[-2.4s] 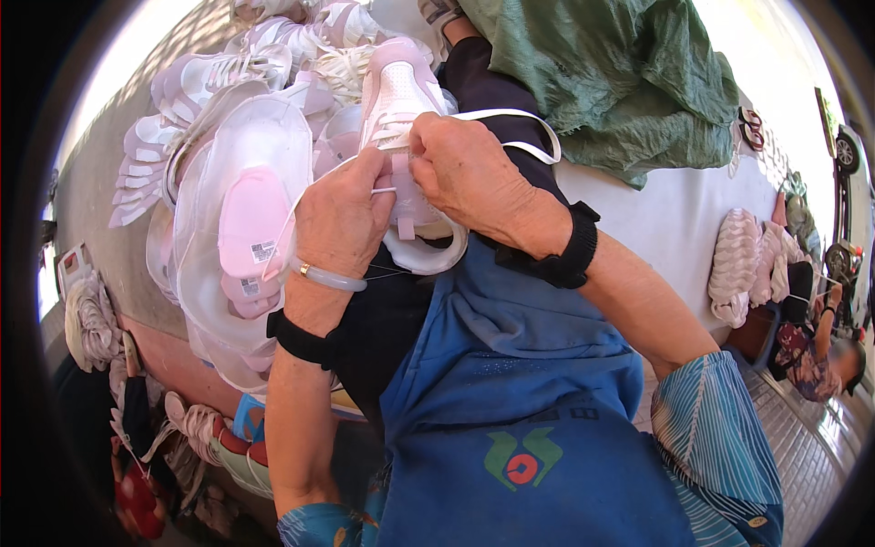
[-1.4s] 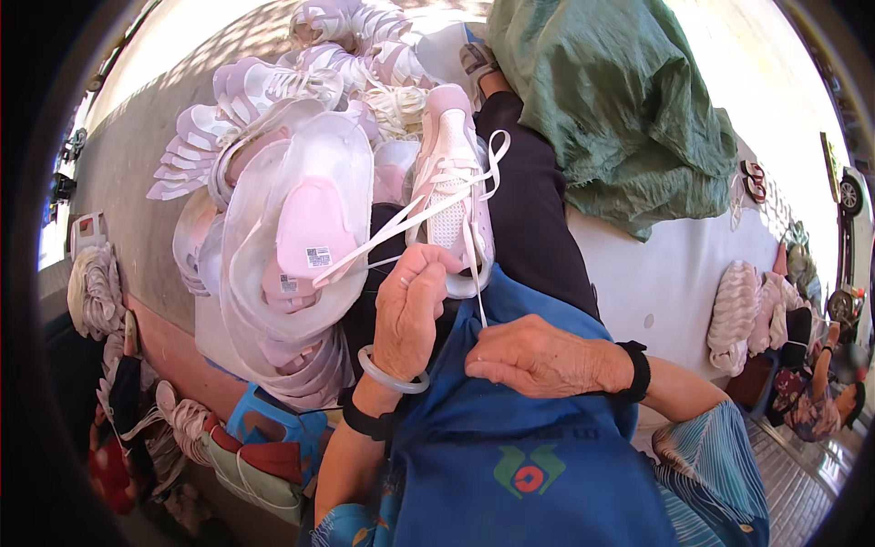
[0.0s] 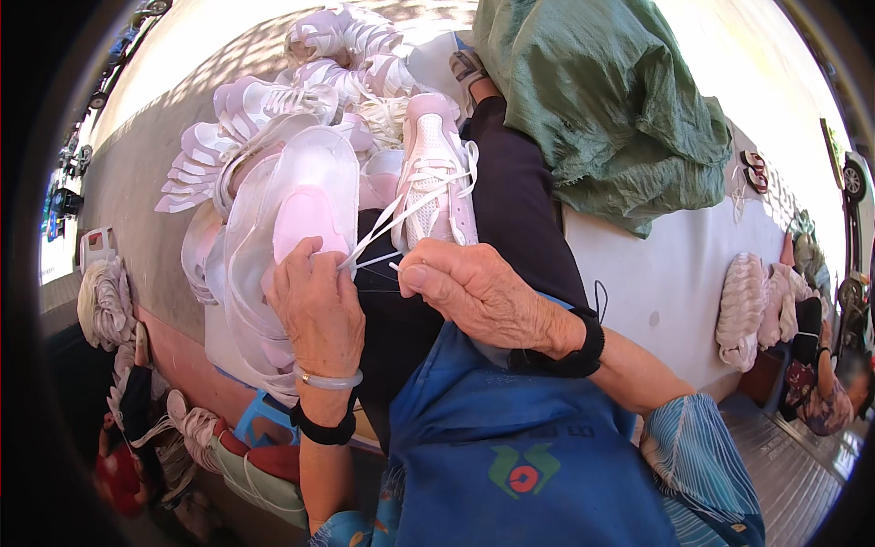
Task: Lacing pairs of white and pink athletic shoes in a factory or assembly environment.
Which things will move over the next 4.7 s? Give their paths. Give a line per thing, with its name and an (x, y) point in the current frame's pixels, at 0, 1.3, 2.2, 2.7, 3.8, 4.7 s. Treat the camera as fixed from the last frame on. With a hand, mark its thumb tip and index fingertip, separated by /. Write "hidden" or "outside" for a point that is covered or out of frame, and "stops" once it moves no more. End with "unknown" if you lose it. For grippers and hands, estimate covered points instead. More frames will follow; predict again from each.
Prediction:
white shoelace: (427, 191) (463, 248) (509, 299) (503, 233) (440, 198) (438, 199)
left hand: (341, 270)/(336, 255) (451, 152)/(418, 138) (434, 224)/(407, 203) (427, 212)/(408, 195) (402, 187)/(400, 175) (403, 187)/(403, 175)
right hand: (415, 271)/(413, 293) (574, 296)/(560, 342) (731, 390)/(686, 424) (835, 349)/(814, 368) (467, 223)/(482, 226) (489, 264)/(507, 272)

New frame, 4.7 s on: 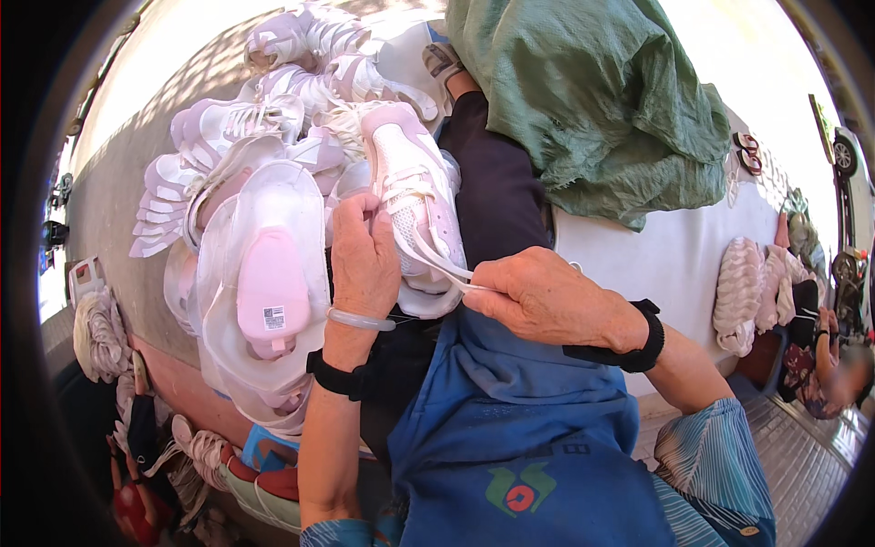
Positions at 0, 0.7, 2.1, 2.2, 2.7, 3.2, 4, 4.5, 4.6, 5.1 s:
white shoelace: (416, 232) (407, 212) (408, 212) (408, 209) (424, 237) (416, 231) (418, 230) (416, 227) (416, 227) (416, 204)
left hand: (377, 218)/(376, 202) (381, 228)/(384, 207) (381, 231)/(387, 218) (382, 230)/(387, 216) (399, 159)/(364, 132) (396, 155)/(391, 142) (412, 201)/(401, 191) (404, 201)/(395, 193) (402, 204)/(393, 195) (396, 203)/(393, 191)
right hand: (478, 309)/(498, 311) (422, 229)/(423, 217) (428, 210)/(436, 207) (437, 214)/(443, 212) (446, 275)/(466, 250) (444, 278)/(463, 271) (451, 285)/(463, 279) (448, 285)/(461, 273) (454, 285)/(464, 274) (432, 202)/(443, 198)

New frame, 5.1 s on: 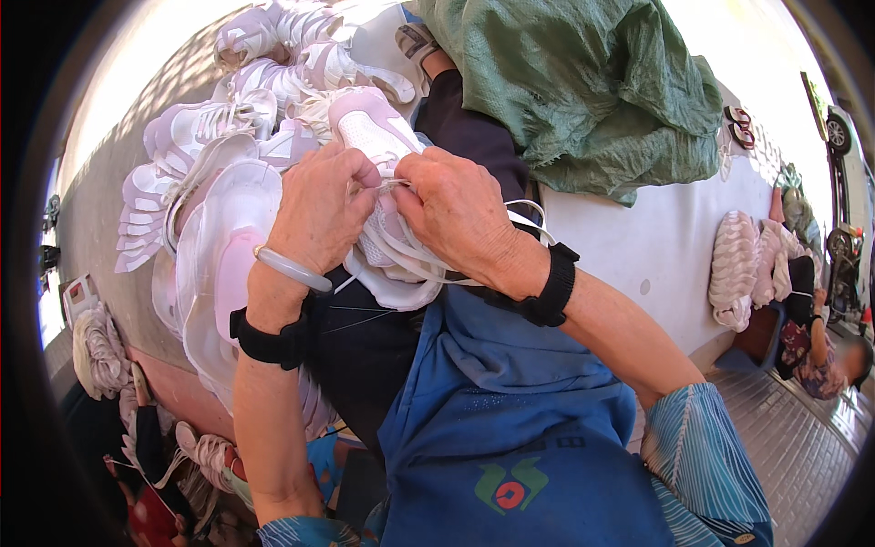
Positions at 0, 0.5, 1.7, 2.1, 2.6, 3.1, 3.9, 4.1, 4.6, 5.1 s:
white shoelace: (387, 191) (394, 193) (388, 210) (403, 198) (393, 241) (387, 258) (379, 211) (384, 223) (374, 222) (373, 218)
left hand: (366, 193)/(362, 181) (369, 194)/(374, 178) (383, 187)/(368, 190) (388, 178)/(363, 185) (412, 179)/(379, 175) (408, 163)/(373, 170) (380, 238)/(400, 244) (369, 249)/(383, 254) (365, 256)/(386, 268) (384, 272)/(395, 277)
right hand: (403, 189)/(416, 183) (402, 206)/(401, 193) (394, 172)/(409, 191) (417, 202)/(437, 206) (422, 283)/(431, 278) (415, 335)/(428, 326) (421, 244)/(434, 221) (438, 253)/(444, 233) (431, 248)/(438, 231) (426, 241)/(434, 215)

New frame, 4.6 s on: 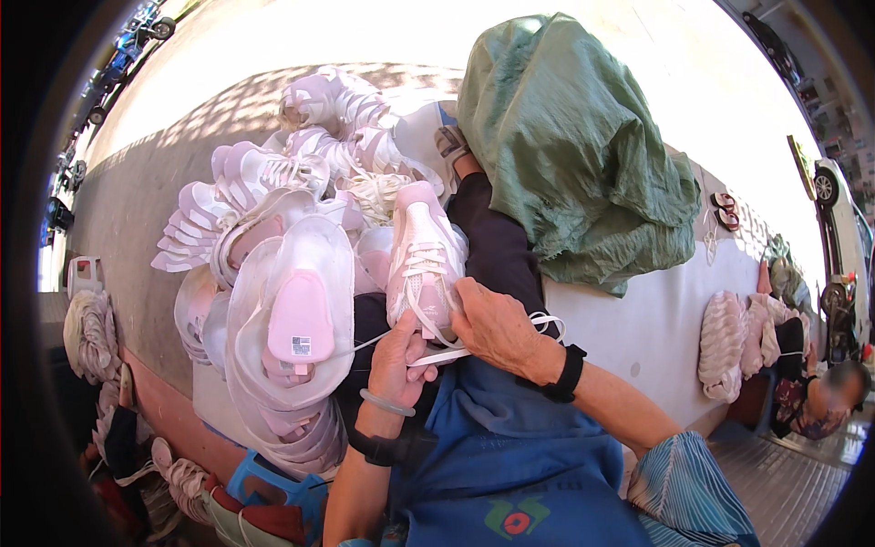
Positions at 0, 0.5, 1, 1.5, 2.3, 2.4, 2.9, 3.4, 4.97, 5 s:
white shoelace: (418, 287) (416, 285) (404, 278) (397, 288) (408, 278) (409, 280) (417, 270) (417, 272) (413, 282) (412, 283)
left hand: (408, 312)/(423, 325) (421, 327)/(426, 335) (338, 279)/(352, 291) (344, 328)/(357, 340) (385, 307)/(368, 274) (391, 305)/(378, 274) (407, 293)/(397, 278) (400, 282)/(391, 277) (389, 300)/(395, 316) (389, 302)/(396, 316)
right hand: (459, 314)/(466, 301) (456, 308)/(463, 289) (456, 308)/(461, 290) (436, 280)/(435, 269) (435, 288)/(446, 264) (443, 281)/(447, 263) (448, 278)/(444, 269) (446, 277)/(448, 267) (451, 315)/(463, 312) (442, 319)/(454, 314)

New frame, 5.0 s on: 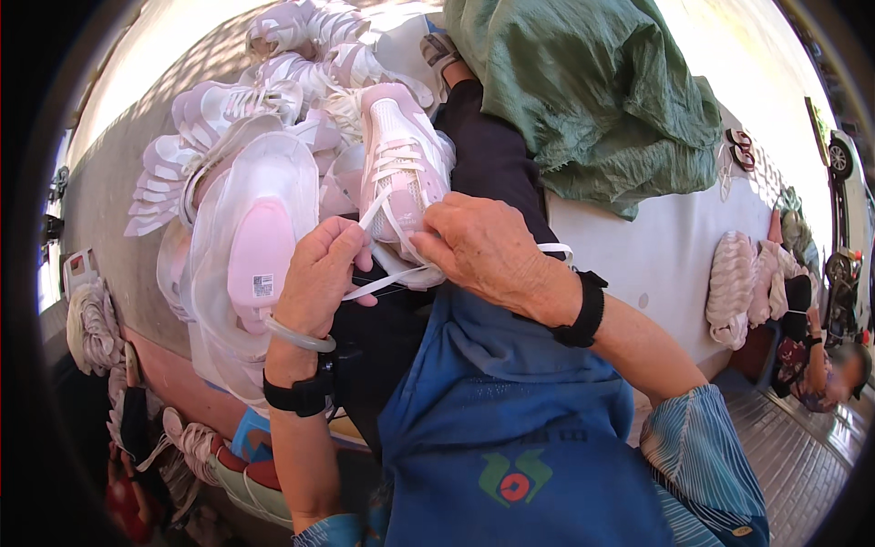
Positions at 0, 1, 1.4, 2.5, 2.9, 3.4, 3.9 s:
white shoelace: (386, 198) (389, 198) (385, 205) (367, 217) (361, 228) (329, 218) (158, 157)
left hand: (357, 223)/(368, 240) (392, 235)/(400, 250) (373, 253)/(400, 254) (331, 329)/(347, 329) (328, 342)/(310, 305) (147, 440)/(114, 394) (159, 349)/(153, 251)
right hand: (423, 240)/(439, 233) (443, 280)/(455, 267) (392, 327)/(407, 325) (393, 287)/(373, 258) (366, 220)/(363, 212) unknown

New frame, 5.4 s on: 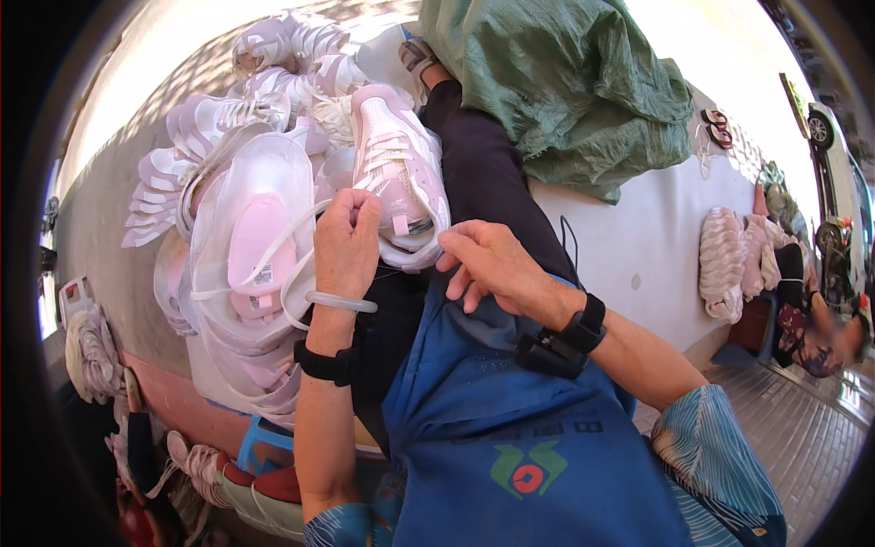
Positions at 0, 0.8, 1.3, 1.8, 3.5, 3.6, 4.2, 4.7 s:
white shoelace: (376, 178) (371, 174) (372, 170) (373, 171) (377, 158) (379, 157) (372, 161) (357, 175)
left hand: (375, 200)/(374, 206) (367, 187)/(363, 183) (362, 188)/(358, 188) (364, 185)/(362, 189) (368, 177)/(367, 170) (370, 178)/(369, 170) (372, 170)/(366, 166) (387, 231)/(393, 238)
right hand: (443, 237)/(441, 248) (432, 217)/(427, 162) (438, 223)/(427, 170) (436, 224)/(426, 174) (435, 228)/(422, 170) (435, 227)/(426, 171) (395, 173)/(405, 167) (398, 173)/(399, 161)

